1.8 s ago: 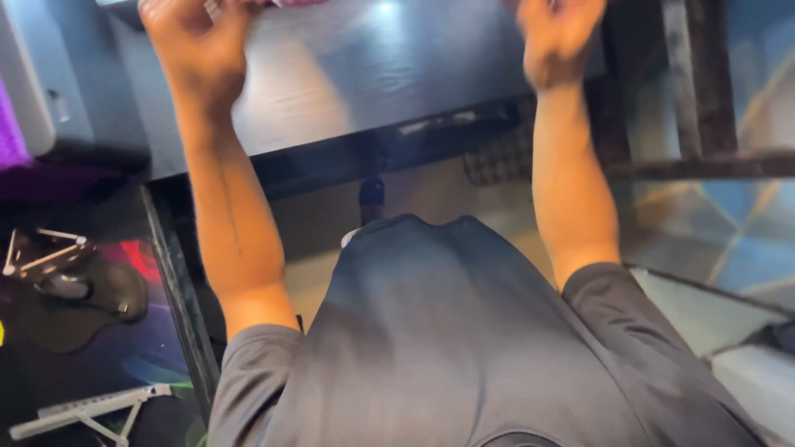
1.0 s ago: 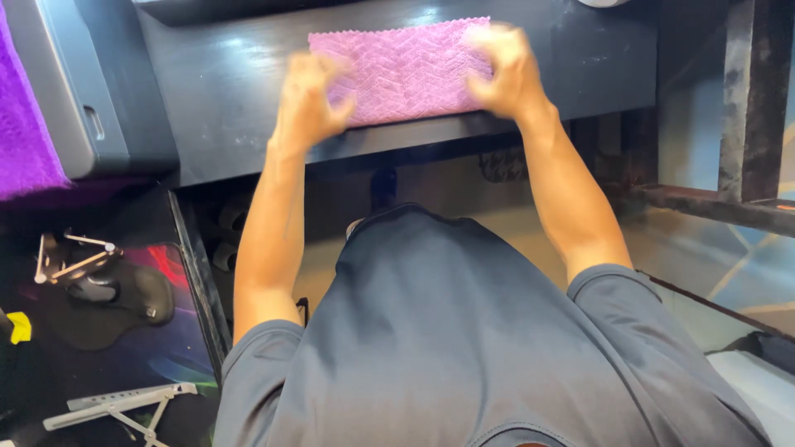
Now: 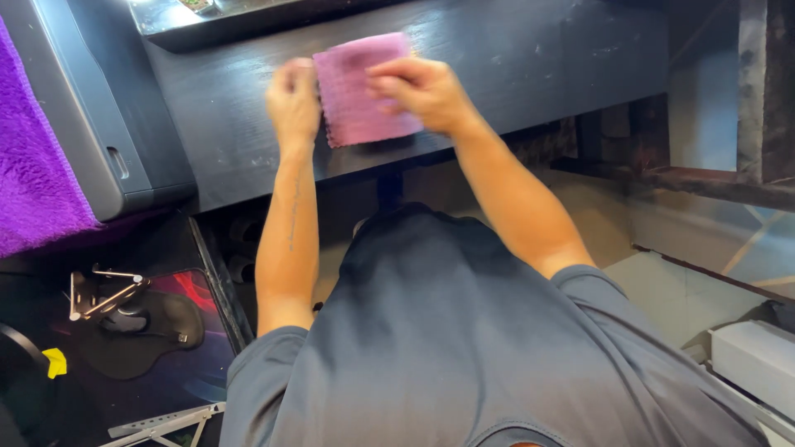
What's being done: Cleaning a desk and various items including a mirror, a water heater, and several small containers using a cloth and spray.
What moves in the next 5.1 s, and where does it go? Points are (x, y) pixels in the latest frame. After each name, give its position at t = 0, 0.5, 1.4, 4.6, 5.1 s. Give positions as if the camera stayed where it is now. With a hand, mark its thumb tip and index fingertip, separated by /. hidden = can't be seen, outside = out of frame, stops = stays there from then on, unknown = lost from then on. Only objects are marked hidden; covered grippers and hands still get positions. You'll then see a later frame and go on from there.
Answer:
pink cleaning cloth: (363, 89) (403, 45) (215, 117) outside hidden
left hand: (306, 66)/(307, 68) (299, 97)/(305, 92) (260, 215)/(263, 209) outside outside
right hand: (387, 77)/(384, 65) (385, 65)/(394, 21) (176, 143)/(180, 131) outside unknown

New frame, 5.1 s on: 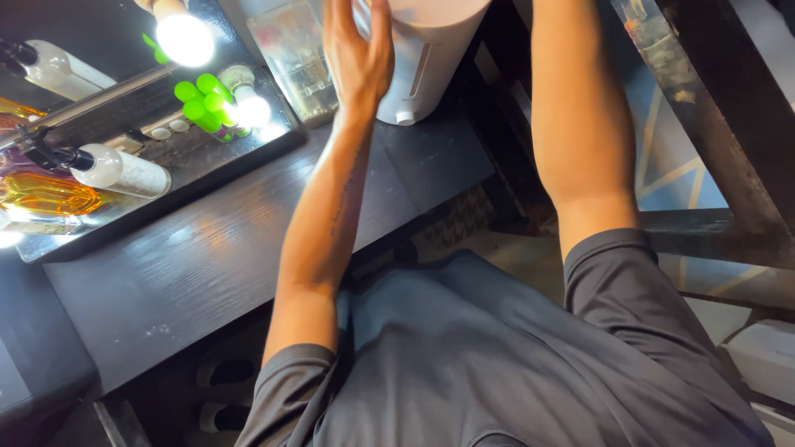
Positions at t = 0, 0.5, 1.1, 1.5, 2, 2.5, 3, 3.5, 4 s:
pink cleaning cloth: hidden hidden (484, 39) (479, 69) (381, 211) (334, 260) (321, 255) (358, 225) (228, 249)
round white appliance lid: (429, 9) (408, 1) outside (414, 44) (300, 216) (255, 264) (247, 269) (231, 274) (244, 280)
small white round nozzle cap: hidden hidden hidden hidden (309, 207) (276, 256) (280, 227) (317, 194) (317, 194)
left hand: outside outside outside (334, 5)/(330, 3) (280, 251)/(260, 230) (259, 291)/(241, 276) (249, 295)/(233, 282) (225, 306)/(210, 291) (239, 301)/(228, 281)

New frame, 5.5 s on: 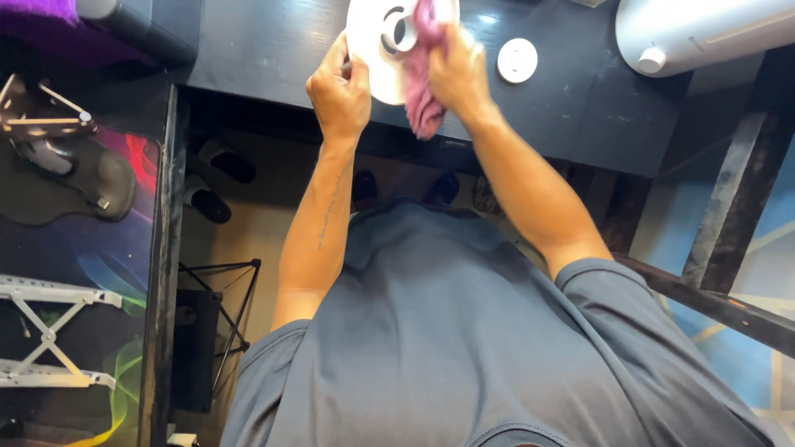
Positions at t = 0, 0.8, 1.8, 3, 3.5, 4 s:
pink cleaning cloth: (424, 75) (487, 84) (720, 184) outside outside outside
round white appliance lid: (395, 35) (495, 60) (759, 126) outside outside outside
left hand: (356, 51)/(350, 25) (442, 50)/(448, 33) outside outside outside outside
right hand: (436, 54)/(427, 39) (495, 107)/(493, 109) (722, 146)/(771, 112) outside outside outside

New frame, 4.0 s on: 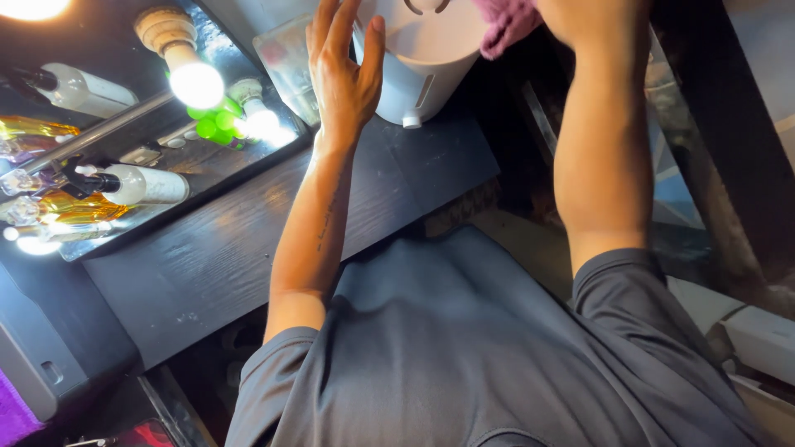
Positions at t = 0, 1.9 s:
pink cleaning cloth: (507, 22) (473, 77)
left hand: (377, 24)/outside (432, 50)/outside
right hand: (478, 25)/(483, 17) (460, 44)/(479, 24)

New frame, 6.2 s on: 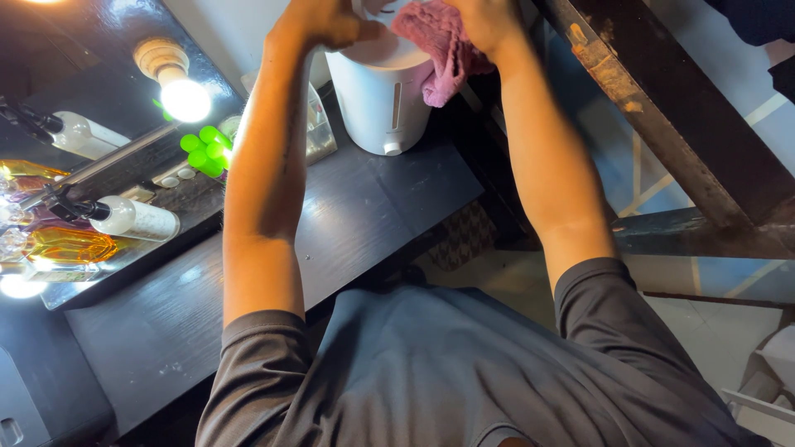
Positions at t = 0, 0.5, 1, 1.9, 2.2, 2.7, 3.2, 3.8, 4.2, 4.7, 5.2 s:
pink cleaning cloth: hidden (455, 76) (480, 84) (424, 124) (362, 225) (255, 305) (199, 302) (168, 358) (435, 182) (274, 255) (221, 369)

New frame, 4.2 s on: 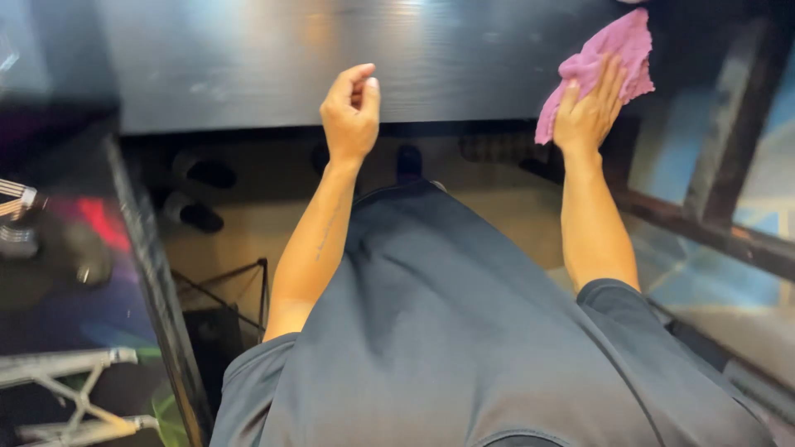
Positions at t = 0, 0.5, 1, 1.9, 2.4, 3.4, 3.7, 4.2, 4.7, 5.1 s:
pink cleaning cloth: (602, 65) (374, 24) (255, 121) (75, 303) (16, 323) (37, 312) (37, 312) (37, 312) outside outside
small folding metal phone stand: (17, 199) (17, 199) (17, 199) (17, 199) outside (318, 51) (315, 44) (305, 53) stops
left hand: (369, 81)/(367, 68) (323, 115)/(320, 102) (229, 156)/(244, 145) (32, 362)/(16, 364) outside (295, 54)/(285, 30) (298, 53)/(289, 22) (87, 228)/(58, 225) outside outside
right hand: (561, 82)/(594, 54) (354, 47)/outside (267, 160)/(235, 137) (45, 330)/outside outside (312, 44)/(310, 22) (320, 48)/(312, 23) (127, 196)/(115, 192) outside outside

